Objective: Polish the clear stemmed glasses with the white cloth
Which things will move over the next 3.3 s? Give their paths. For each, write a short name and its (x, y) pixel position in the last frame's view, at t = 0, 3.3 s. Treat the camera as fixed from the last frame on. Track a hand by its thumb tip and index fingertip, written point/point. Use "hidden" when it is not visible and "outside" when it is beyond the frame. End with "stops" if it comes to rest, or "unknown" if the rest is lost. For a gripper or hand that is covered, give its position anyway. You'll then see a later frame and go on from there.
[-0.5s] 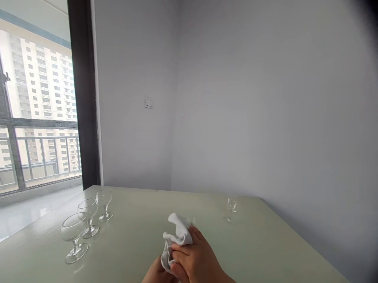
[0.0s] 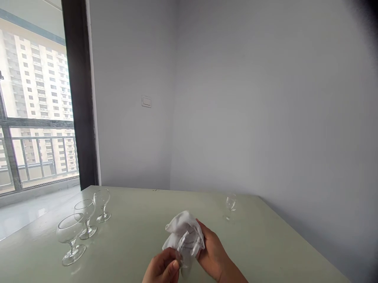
white cloth: (185, 230) (163, 269)
clear stemmed glass: (184, 250) (148, 236)
left hand: (178, 261)/(180, 269) (164, 239)/(162, 242)
right hand: (195, 218)/(193, 228) (174, 272)/(167, 270)

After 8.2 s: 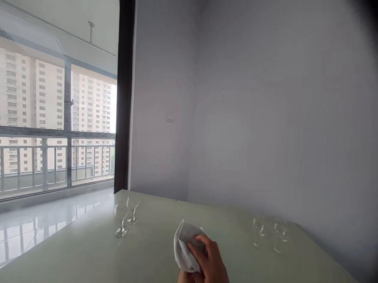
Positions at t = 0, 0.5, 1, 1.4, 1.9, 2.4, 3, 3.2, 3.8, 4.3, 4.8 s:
white cloth: (187, 244) (197, 237) (206, 232) (213, 239) (190, 230) (204, 222) (212, 247) (216, 242) (221, 241) (219, 243) (222, 245)
clear stemmed glass: (189, 259) (195, 246) (199, 235) (192, 223) (194, 221) (195, 224) (200, 232) (201, 238) (204, 229) (207, 221) (209, 246)

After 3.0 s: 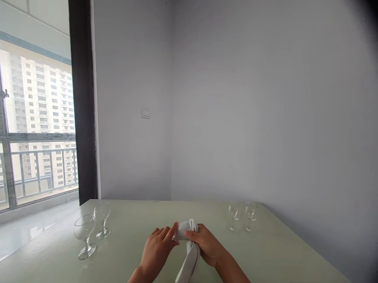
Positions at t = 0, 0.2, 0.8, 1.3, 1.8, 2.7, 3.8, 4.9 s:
white cloth: (190, 248) (194, 242) (199, 239) (196, 242) (199, 244) (195, 247) (193, 206) (185, 218)
clear stemmed glass: (178, 233) (179, 240) (182, 229) (185, 221) (185, 248) (179, 250) (180, 224) (181, 223)
left hand: (175, 238)/(178, 224) (181, 249)/(183, 244) (181, 236)/(181, 230) (176, 230)/(184, 216) (183, 248)/(188, 256) (177, 244)/(181, 259) (182, 230)/(179, 240) (183, 227)/(183, 235)
right hand: (185, 230)/(184, 237) (191, 252)/(195, 255) (193, 234)/(191, 237) (194, 218)/(189, 222) (203, 270)/(202, 263) (195, 280)/(191, 259) (186, 236)/(178, 215) (192, 214)/(185, 228)

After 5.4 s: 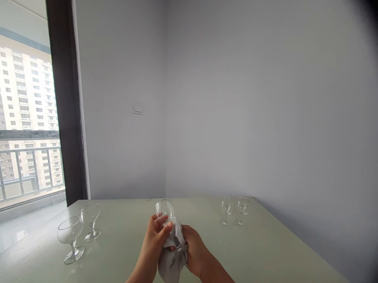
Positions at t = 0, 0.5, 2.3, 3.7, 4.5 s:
white cloth: (172, 255) (180, 234) hidden (208, 269) hidden
clear stemmed glass: (168, 224) (157, 226) (142, 221) (254, 210) (254, 214)
left hand: (173, 220)/(165, 216) (168, 217)/(159, 212) (165, 220)/(153, 215) (184, 250)/(183, 243) (105, 233)/(93, 237)
right hand: (173, 226)/(174, 240) (176, 225)/(177, 233) (164, 271)/(165, 272) (250, 219)/(252, 225) unknown

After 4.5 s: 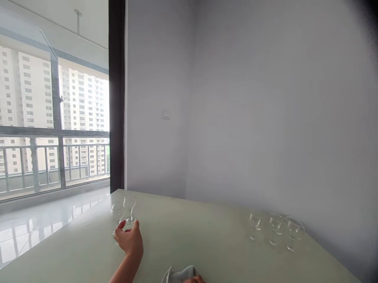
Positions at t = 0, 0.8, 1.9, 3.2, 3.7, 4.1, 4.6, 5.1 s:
white cloth: hidden (190, 267) (205, 264) (213, 261) (211, 262) (215, 258) (220, 252) (209, 237)
clear stemmed glass: (120, 219) (144, 228) (202, 260) (206, 256) (205, 252) (210, 269) (211, 259) (206, 255)
left hand: (142, 219)/(133, 220) (150, 223)/(147, 225) (204, 268)/(196, 243) (203, 266)/(201, 265) (201, 258)/(200, 245) (204, 269)/outside (199, 263)/(210, 278) (208, 260)/(203, 274)

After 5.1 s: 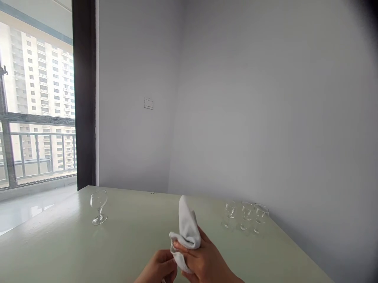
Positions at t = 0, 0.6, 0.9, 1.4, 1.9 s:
white cloth: (185, 232) (190, 240) (187, 232) (174, 249) (177, 262)
clear stemmed glass: (179, 253) (185, 256) (175, 243) (175, 235) (174, 241)
left hand: (182, 255)/(177, 271) (182, 261)/(183, 266) (176, 246)/(178, 249) (159, 237)/(174, 242) (171, 243)/(174, 238)
right hand: (183, 270)/(173, 246) (201, 224)/(194, 233) (186, 246)/(181, 230) (167, 275)/(159, 258) (182, 250)/(171, 250)

